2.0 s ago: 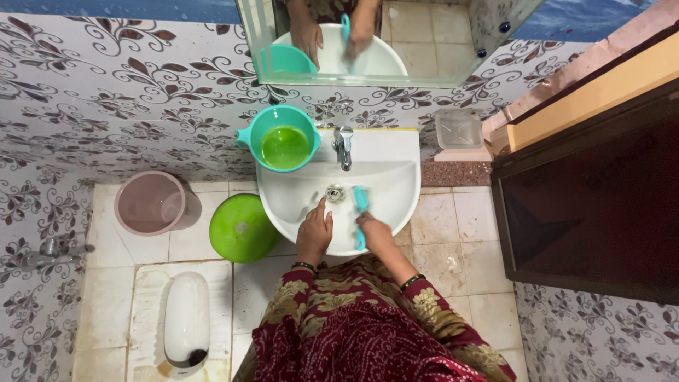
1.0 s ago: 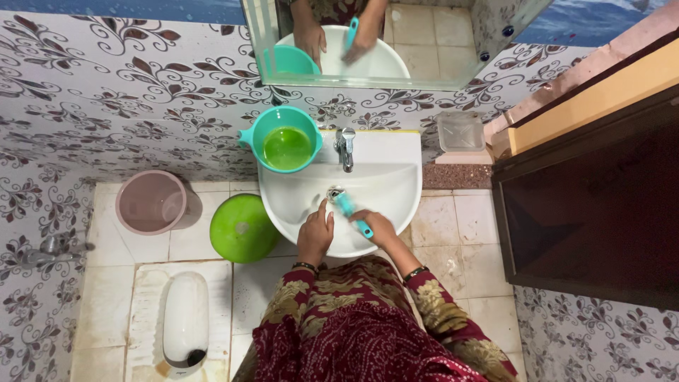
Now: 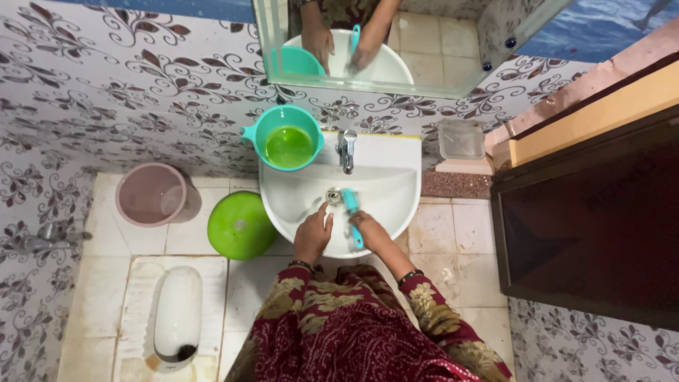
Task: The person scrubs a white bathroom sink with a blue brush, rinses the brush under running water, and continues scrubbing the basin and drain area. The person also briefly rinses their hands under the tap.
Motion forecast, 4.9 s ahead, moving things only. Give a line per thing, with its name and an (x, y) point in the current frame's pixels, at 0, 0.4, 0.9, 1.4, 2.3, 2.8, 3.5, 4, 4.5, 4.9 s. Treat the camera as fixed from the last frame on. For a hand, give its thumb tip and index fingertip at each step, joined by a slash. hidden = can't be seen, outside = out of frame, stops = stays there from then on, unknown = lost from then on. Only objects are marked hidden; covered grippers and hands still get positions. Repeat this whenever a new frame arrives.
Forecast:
turquoise scrub brush: (353, 218) (339, 202) stops
left hand: (331, 217)/(326, 204) (342, 219)/(333, 217) (338, 182)/(343, 180) (332, 173)/(337, 173) (342, 178)/(346, 178) (331, 173)/(336, 174) (332, 211)/(334, 214) (317, 173)/(324, 174) (325, 176)/(330, 172) (314, 190)/(319, 193)
right hand: (362, 231)/(351, 219) (356, 184)/(359, 175) (352, 143)/(356, 137) (355, 165)/(348, 161) (340, 183)/(338, 188) (346, 185)/(340, 187) (333, 183)/(330, 189) (322, 170)/(321, 173) (338, 165)/(337, 168) (329, 201)/(325, 208)

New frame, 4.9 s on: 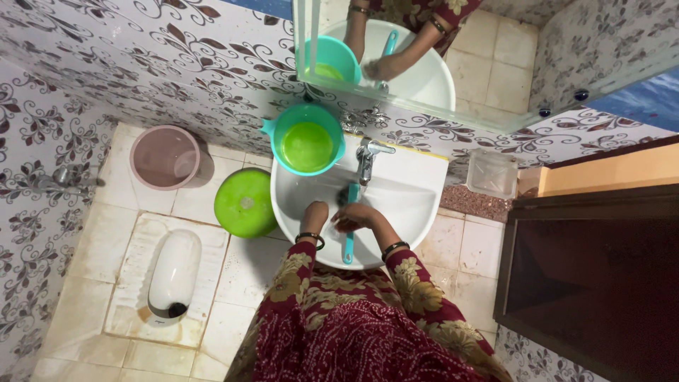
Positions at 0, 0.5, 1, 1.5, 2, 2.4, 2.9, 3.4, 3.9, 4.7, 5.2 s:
turquoise scrub brush: (351, 224) (351, 224) (351, 224) (351, 224) (351, 224) (351, 224) (351, 224) (351, 224) (351, 224) (361, 222) (337, 245)
chrome tap lever: (380, 149) (380, 149) (380, 149) (380, 149) (380, 149) (380, 149) (380, 149) (380, 149) (375, 156) (376, 162) (376, 162)
left hand: (328, 198)/(332, 201) (348, 189)/(354, 193) (351, 175)/(361, 179) (356, 173)/(366, 175) (352, 174)/(360, 171) (351, 175)/(362, 174) (357, 179)/(363, 171) (360, 190)/(365, 185) (366, 193)/(369, 184) (339, 217)/(346, 212) (329, 233)/(335, 221)
right hand: (340, 213)/(334, 219) (351, 178)/(354, 185) (375, 172)/(376, 178) (381, 173)/(393, 154) (366, 178)/(357, 177) (362, 182)/(362, 183) (379, 184)/(371, 180) (355, 198)/(351, 200) (377, 163)/(383, 151) (366, 243)/(367, 227) (357, 257)/(355, 240)

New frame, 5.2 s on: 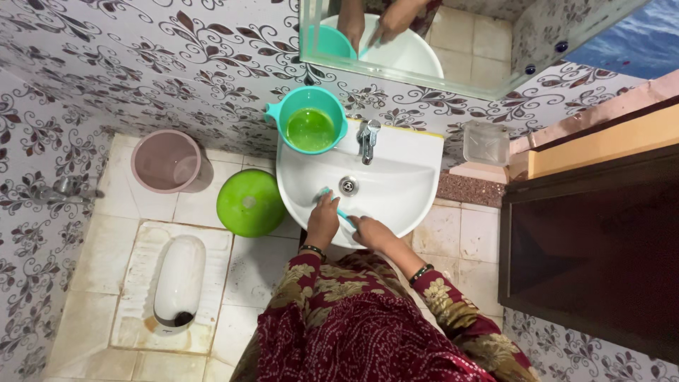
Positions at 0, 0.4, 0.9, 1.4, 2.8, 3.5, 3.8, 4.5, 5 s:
turquoise scrub brush: (342, 213) (356, 218) (381, 205) (299, 148) (375, 205) (372, 205) (358, 205) (351, 221) (383, 196)
left hand: (332, 209)/(337, 198) (331, 209)/(337, 195) (338, 203)/(344, 199) (333, 172)/(313, 156) (326, 168)/(300, 153) (322, 173)/(302, 155) (324, 184)/(315, 166) (328, 202)/(333, 181) (327, 202)/(332, 183)
right hand: (361, 231)/(357, 217) (374, 231)/(364, 213) (410, 215)/(399, 202) (407, 161)/(391, 132) (407, 222)/(397, 207) (385, 226)/(379, 210) (375, 221)/(366, 207) (376, 234)/(365, 224) (382, 224)/(379, 212)

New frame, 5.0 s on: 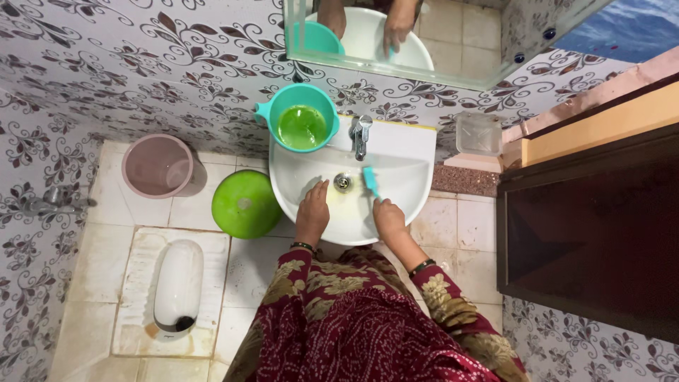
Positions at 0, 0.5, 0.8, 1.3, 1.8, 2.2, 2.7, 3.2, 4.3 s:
turquoise scrub brush: (376, 193) (348, 211) (366, 207) (344, 217) (368, 210) (350, 217) (358, 216) (345, 216) (334, 199)
right hand: (378, 220)/(375, 208) (365, 226)/(358, 218) (375, 227)/(368, 214) (370, 231)/(360, 220) (385, 217)/(376, 208) (369, 223)/(360, 215) (364, 236)/(352, 225) (358, 230)/(346, 222) (353, 221)/(338, 206)

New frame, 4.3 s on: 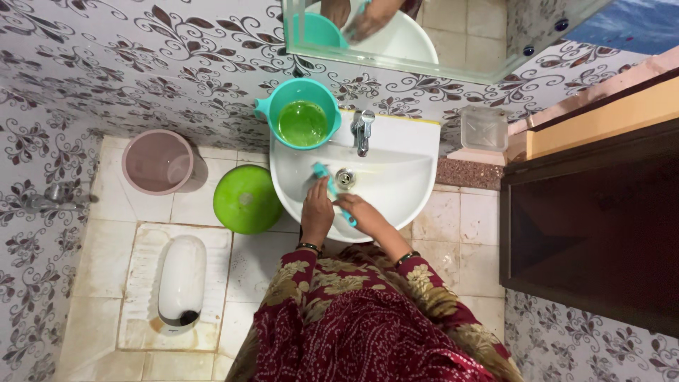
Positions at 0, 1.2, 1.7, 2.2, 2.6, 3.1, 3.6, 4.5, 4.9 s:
turquoise scrub brush: (334, 194) (358, 208) (375, 204) (348, 216) (331, 193) (351, 203) (375, 199) (343, 218) (344, 218)
right hand: (354, 216)/(339, 202) (355, 227)/(357, 219) (370, 222)/(366, 217) (362, 227)/(347, 216) (350, 215)/(337, 201) (361, 223)/(350, 211) (370, 222)/(364, 212) (355, 232)/(344, 224) (358, 230)/(345, 224)

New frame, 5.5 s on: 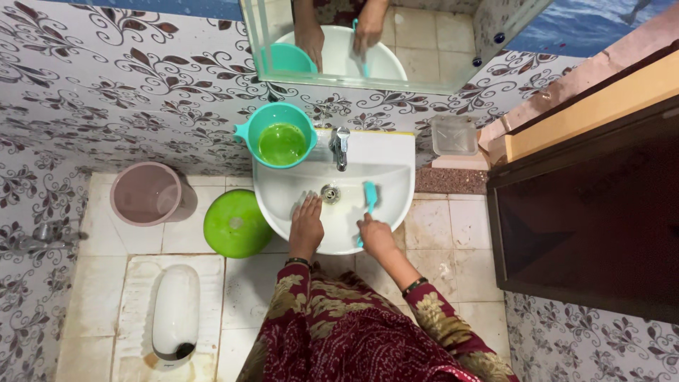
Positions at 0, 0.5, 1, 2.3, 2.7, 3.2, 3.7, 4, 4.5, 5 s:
turquoise scrub brush: (367, 213) (337, 230) (349, 224) (369, 207) (371, 209) (342, 229) (326, 215) (356, 225) (338, 232) (370, 208)
right hand: (365, 237)/(359, 230) (349, 246)/(340, 238) (361, 240)/(350, 231) (369, 235)/(359, 222) (369, 234)/(362, 225) (354, 244)/(342, 233) (346, 230)/(330, 222) (366, 243)/(353, 233) (350, 239)/(340, 233) (371, 232)/(364, 223)

